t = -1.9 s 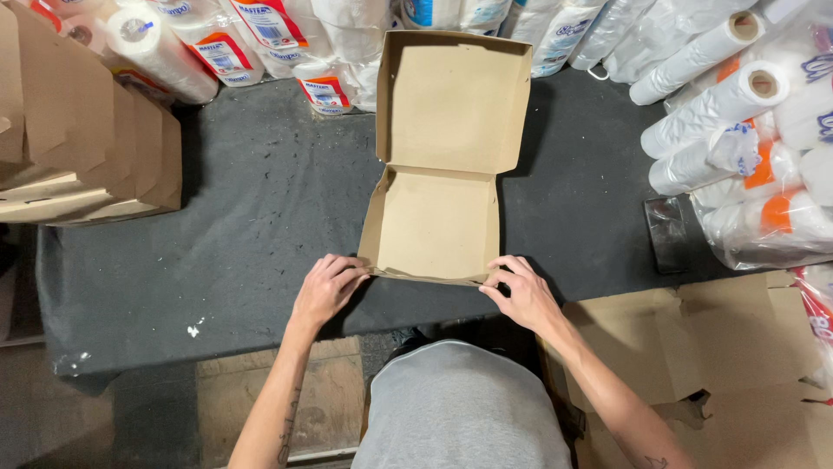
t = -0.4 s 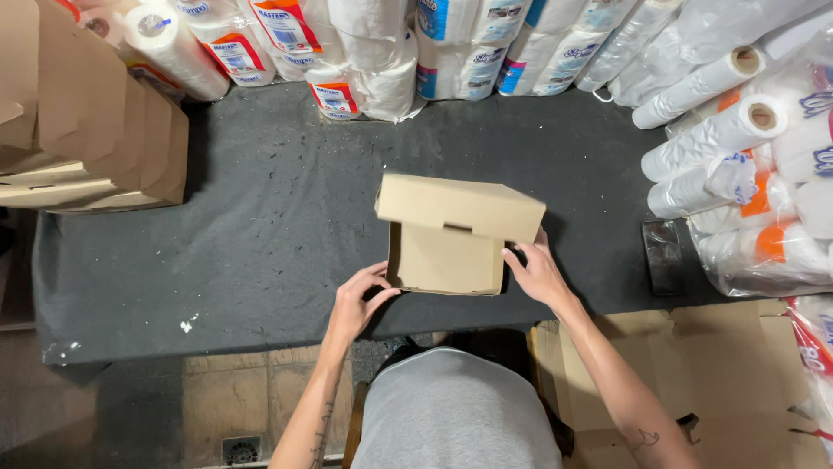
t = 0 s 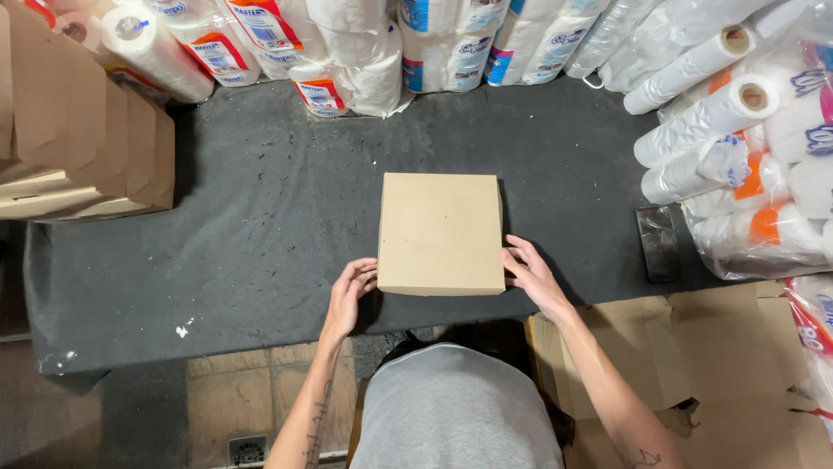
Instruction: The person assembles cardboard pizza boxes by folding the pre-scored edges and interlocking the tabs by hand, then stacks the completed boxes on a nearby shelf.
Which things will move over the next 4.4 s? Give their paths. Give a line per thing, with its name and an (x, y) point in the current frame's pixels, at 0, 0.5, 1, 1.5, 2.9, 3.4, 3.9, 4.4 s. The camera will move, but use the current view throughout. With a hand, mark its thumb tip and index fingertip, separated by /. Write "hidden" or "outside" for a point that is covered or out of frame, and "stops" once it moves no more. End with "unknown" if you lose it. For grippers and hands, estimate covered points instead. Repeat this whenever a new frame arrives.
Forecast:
brown cardboard pizza box: (441, 233) (440, 231) (327, 230) outside outside outside outside hidden
left hand: (366, 272)/(376, 261) (403, 275)/(379, 257) (292, 299)/(282, 313) outside (36, 236)/(30, 214) outside outside (300, 213)/(305, 215)
right hand: (499, 250)/(508, 238) (486, 261)/(497, 247) (408, 311)/(401, 268) (425, 304)/(418, 286) (430, 319)/(430, 296) (427, 320)/(427, 299) (427, 323)/(426, 305) (538, 393)/(554, 383)

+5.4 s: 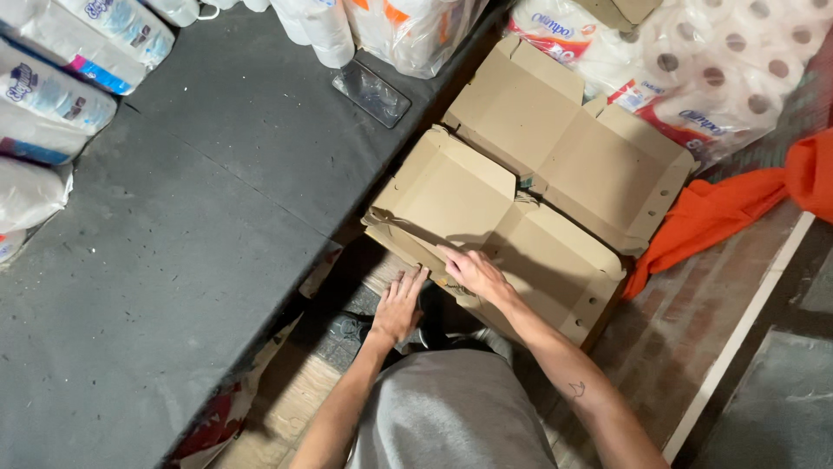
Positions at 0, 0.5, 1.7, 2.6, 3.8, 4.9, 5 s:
brown cardboard pizza box: (495, 237) (503, 208) (108, 262) (113, 235) (108, 224) (132, 188) (137, 184)
left hand: (422, 315)/(424, 269) (424, 311)/(424, 274) (211, 366)/(221, 348) (192, 278)/(176, 279) (113, 366)/(108, 364) (209, 255)/(202, 250) (222, 242)/(216, 241)
right hand: (451, 266)/(436, 249) (500, 255)/(498, 251) (192, 334)/(137, 326) (191, 268)/(180, 262) (141, 307)/(137, 317) (300, 229)/(264, 220) (305, 273)/(276, 245)

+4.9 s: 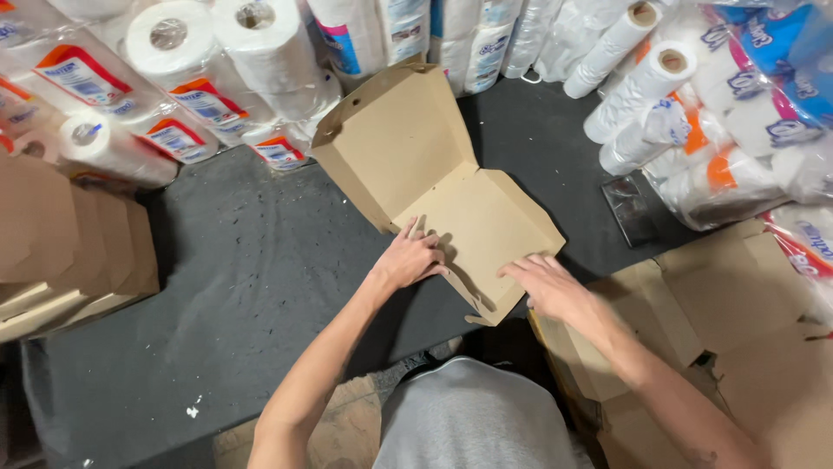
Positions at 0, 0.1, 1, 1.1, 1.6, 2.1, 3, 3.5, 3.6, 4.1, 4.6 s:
brown cardboard pizza box: (436, 195) (441, 195) (469, 213) (469, 217) (465, 226) (460, 230) (455, 227) (461, 215) (457, 206) (429, 181) (429, 177)
left hand: (449, 275)/(438, 264) (464, 271)/(450, 262) (419, 279)/(427, 248) (408, 265)/(410, 252) (432, 278)/(421, 281) (435, 278)/(425, 281) (417, 293)/(403, 280) (403, 341)/(407, 330) (438, 358)/(443, 344) (369, 296)/(374, 292) (379, 285)/(377, 276)
right hand: (534, 302)/(507, 275) (518, 340)/(507, 302) (551, 311)/(546, 290) (560, 308)/(553, 290) (469, 286)/(468, 286) (451, 281)/(443, 262) (434, 312)/(439, 302) (511, 248)/(530, 232) (512, 231)/(529, 204) (492, 289)/(488, 284) (476, 279)/(479, 279)

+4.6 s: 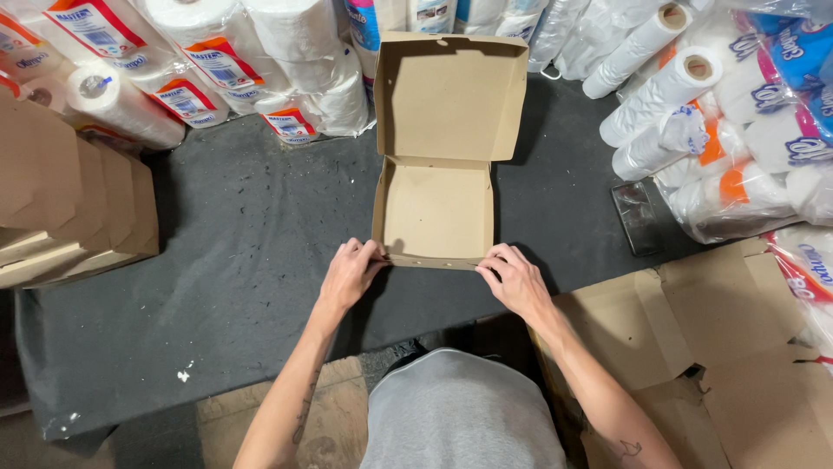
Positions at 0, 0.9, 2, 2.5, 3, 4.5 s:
brown cardboard pizza box: (442, 163) (436, 171) (306, 250) outside hidden hidden
brown cardboard pizza box: (625, 384) (625, 384) (625, 384) (625, 384) (625, 384) outside
left hand: (382, 268)/(380, 258) (387, 282)/(388, 280) (271, 334)/(255, 328) outside (59, 269)/(49, 294) (554, 405)/(575, 379)
right hand: (480, 270)/(483, 271) (494, 187)/(497, 159) (389, 320)/(380, 288) (399, 343)/(386, 332) (505, 358)/(516, 361) outside

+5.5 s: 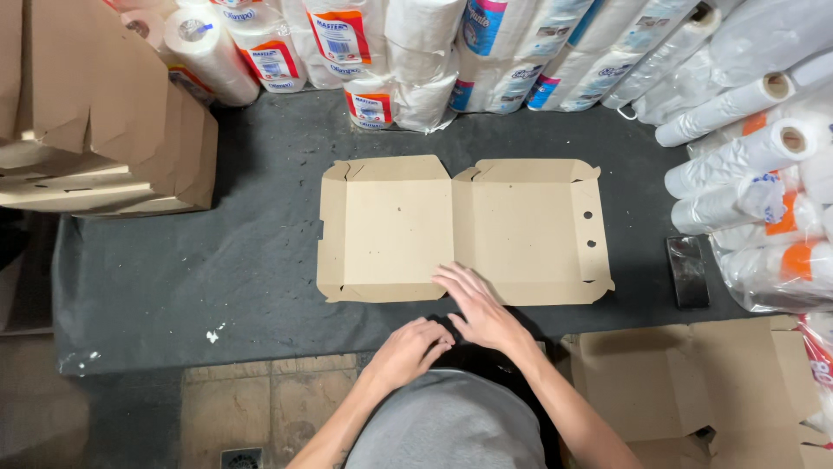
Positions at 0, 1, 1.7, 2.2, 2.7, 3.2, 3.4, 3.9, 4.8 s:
brown cardboard pizza box: (462, 231) (480, 216) (512, 217) (516, 219) (515, 216) (509, 215) (480, 219) (468, 220) (474, 221)
left hand: (450, 345)/(449, 347) (485, 284)/(476, 271) (387, 311)/(390, 305) (420, 286)/(418, 282) (396, 265)/(411, 258) (474, 320)/(488, 279) (400, 292)/(420, 272) (457, 280)/(453, 272) (473, 279)/(471, 278)
right hand: (456, 314)/(435, 278) (512, 266)/(501, 256) (462, 287)/(443, 283) (454, 280)/(444, 283) (479, 311)/(472, 320) (487, 305)/(481, 299) (510, 294)/(506, 266) (516, 269)/(516, 275) (519, 262)/(515, 268)

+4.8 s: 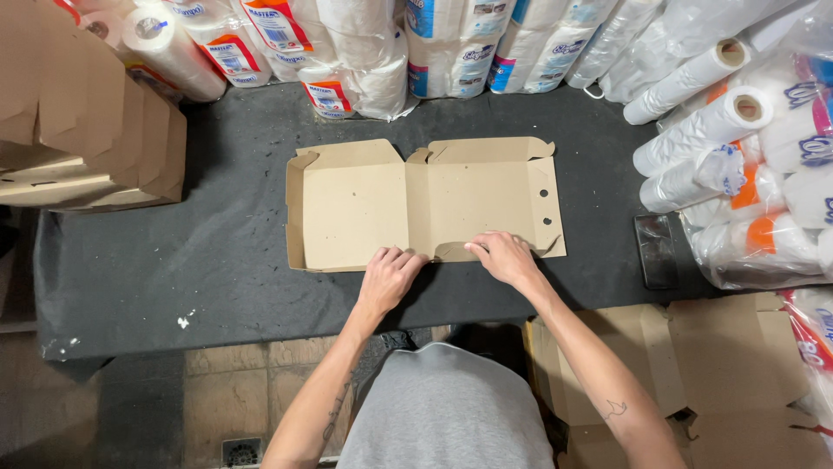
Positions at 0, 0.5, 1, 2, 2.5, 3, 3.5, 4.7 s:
brown cardboard pizza box: (422, 205) (428, 201) (427, 203) (436, 188) (444, 170) (460, 167) (443, 181) (454, 189)
left hand: (423, 262)/(422, 262) (434, 257)/(434, 254) (427, 265)/(427, 254) (413, 303)/(423, 301) (393, 273)/(410, 262) (460, 265)/(450, 259) (492, 260)/(482, 260) (413, 238)/(403, 240)
right hand: (469, 244)/(468, 251) (452, 255)/(462, 262) (455, 261)/(463, 267) (500, 191)/(501, 187) (465, 305)/(450, 285) (483, 310)/(484, 275) (524, 292)/(529, 284) (451, 255)/(452, 257)

